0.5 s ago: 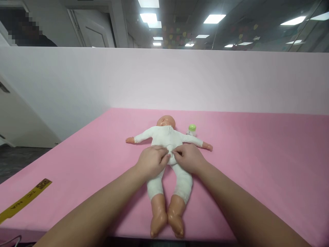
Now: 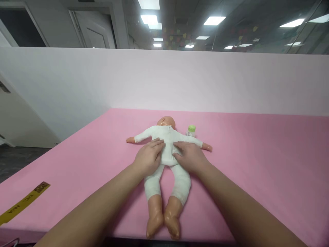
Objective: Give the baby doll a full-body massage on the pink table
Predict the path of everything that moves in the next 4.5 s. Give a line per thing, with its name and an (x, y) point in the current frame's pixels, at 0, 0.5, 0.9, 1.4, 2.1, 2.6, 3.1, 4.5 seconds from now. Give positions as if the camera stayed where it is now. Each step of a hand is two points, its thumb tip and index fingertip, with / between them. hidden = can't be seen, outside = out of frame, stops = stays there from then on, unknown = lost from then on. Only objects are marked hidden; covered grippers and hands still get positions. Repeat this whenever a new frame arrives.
left hand: (159, 152)/(166, 144) (168, 153)/(166, 154) (162, 149)/(165, 148) unknown
right hand: (175, 153)/(173, 147) (175, 151)/(170, 150) (173, 153)/(172, 141) (174, 148)/(174, 155) (176, 148)/(170, 144) (174, 150)/(173, 138) (175, 147)/(174, 138) (172, 148)/(175, 135)

